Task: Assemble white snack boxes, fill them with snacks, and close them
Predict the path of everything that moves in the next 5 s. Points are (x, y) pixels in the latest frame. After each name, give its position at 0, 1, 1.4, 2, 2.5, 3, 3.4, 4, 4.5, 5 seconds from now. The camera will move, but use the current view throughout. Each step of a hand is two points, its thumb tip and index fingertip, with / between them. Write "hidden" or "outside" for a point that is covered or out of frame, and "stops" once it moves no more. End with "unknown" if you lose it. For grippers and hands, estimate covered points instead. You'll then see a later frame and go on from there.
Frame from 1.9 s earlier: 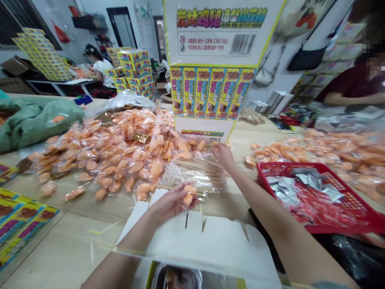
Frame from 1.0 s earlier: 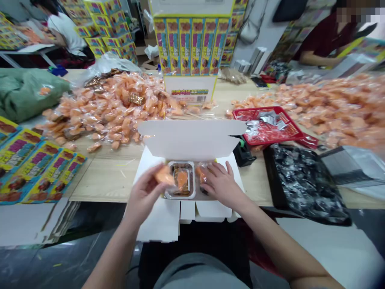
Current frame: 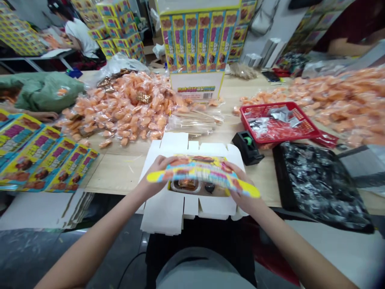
printed snack box with white interior: (199, 173) (199, 165) (201, 168) (202, 165) (202, 174) (198, 172) (199, 171) (200, 169) (198, 171) (197, 171)
left hand: (174, 175)/(177, 159) (182, 166)/(177, 153) (168, 158)/(167, 143) (170, 159)/(171, 141) (199, 192)/(199, 164) (204, 176)/(219, 160) (204, 175)/(217, 164) (208, 182)/(216, 177) (223, 173)/(217, 166) (195, 180)/(198, 155)
right hand: (226, 180)/(225, 164) (231, 139)/(230, 144) (227, 172)/(229, 157) (226, 173)/(229, 160) (233, 164)/(226, 153) (262, 149)/(262, 151) (264, 159)/(261, 161) (226, 171)/(237, 155) (225, 181)/(235, 162) (258, 146)/(260, 147)

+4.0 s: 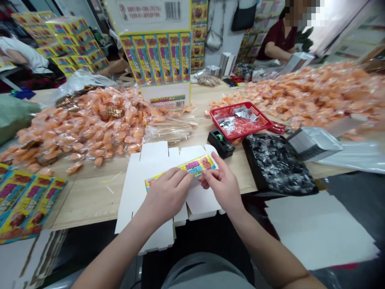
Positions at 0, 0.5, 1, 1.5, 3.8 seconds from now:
left hand: (188, 183)/(195, 177) (201, 171)/(194, 167) (177, 185)/(176, 160) (174, 185)/(174, 174) outside
right hand: (201, 169)/(211, 153) (203, 178)/(210, 160) (228, 142)/(230, 143) (235, 151)/(234, 154) (153, 240)/(149, 225)

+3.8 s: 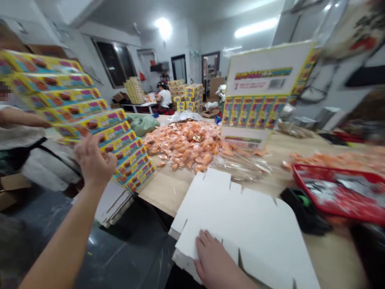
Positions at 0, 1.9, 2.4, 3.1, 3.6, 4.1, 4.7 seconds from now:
printed snack box with white interior: (241, 229) (237, 249) (259, 249) (267, 239) (270, 239) (260, 229) (249, 212)
left hand: (120, 155)/(111, 141) (218, 193)/(211, 183) (225, 188)/(226, 193) (229, 199)/(225, 194) (227, 236)/(237, 224) (227, 275)/(239, 245) (233, 238)/(233, 227)
right hand: (197, 258)/(195, 241) (267, 189)/(246, 192) unknown

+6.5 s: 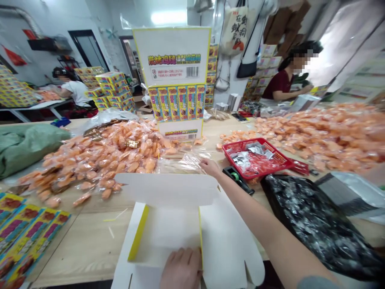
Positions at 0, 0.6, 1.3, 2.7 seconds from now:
wrapped wooden skewer: (194, 163) (224, 143) (167, 134) (199, 239)
right hand: (200, 163)/(200, 166) (226, 137)/(220, 141) (233, 127)/(230, 131) (348, 186)/(343, 188)

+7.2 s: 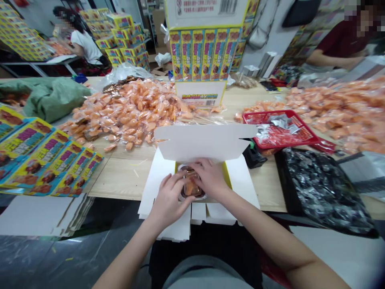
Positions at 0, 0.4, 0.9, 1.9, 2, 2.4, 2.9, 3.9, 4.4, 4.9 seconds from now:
brown grill packet with orange candy: (191, 185) (193, 175) stops
wrapped orange drumstick candy: hidden hidden hidden (187, 111) (187, 111) (190, 117) (188, 115) (174, 121) hidden hidden
small seasoning sachet: hidden hidden hidden hidden hidden hidden hidden (263, 130) (278, 126) (267, 134)
left hand: (192, 195)/(191, 179) (180, 182)/(176, 170) (154, 158)/(152, 160) (191, 111)/(189, 112) (192, 110)/(190, 112) (195, 114)/(192, 117) (197, 115)/(195, 117) (186, 124)/(182, 124) unknown
right hand: (194, 173)/(189, 166) (256, 167)/(253, 161) (237, 111)/(235, 112) (234, 114)/(234, 115) (233, 108)/(232, 108) (207, 109)/(206, 107) (209, 106)/(210, 103) (262, 137)/(263, 137) (282, 129)/(275, 129) (266, 132)/(270, 134)

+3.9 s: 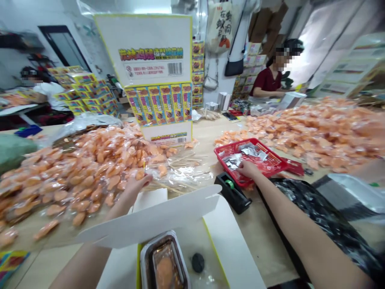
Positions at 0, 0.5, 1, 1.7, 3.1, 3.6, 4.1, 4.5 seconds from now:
printed snack box with white interior: (177, 253) (177, 253) (177, 253) (177, 253) (177, 253) (186, 241) (188, 265) (177, 249)
foil tray: (164, 265) (164, 265) (164, 265) (164, 265) (173, 271) (174, 269) hidden hidden
wrapped orange drumstick candy: (140, 175) hidden hidden outside outside outside hidden hidden
wrapped orange drumstick candy: hidden hidden hidden outside (205, 256) (205, 256) hidden hidden
small seasoning sachet: (237, 162) (249, 158) (241, 168) (195, 270) hidden hidden hidden hidden
right hand: (239, 170)/(239, 170) (253, 161)/(247, 160) (240, 166)/(244, 167) (208, 286)/(200, 257) (222, 268)/(211, 254) (219, 236)/(215, 230) outside/(215, 257) (223, 234)/(210, 218)

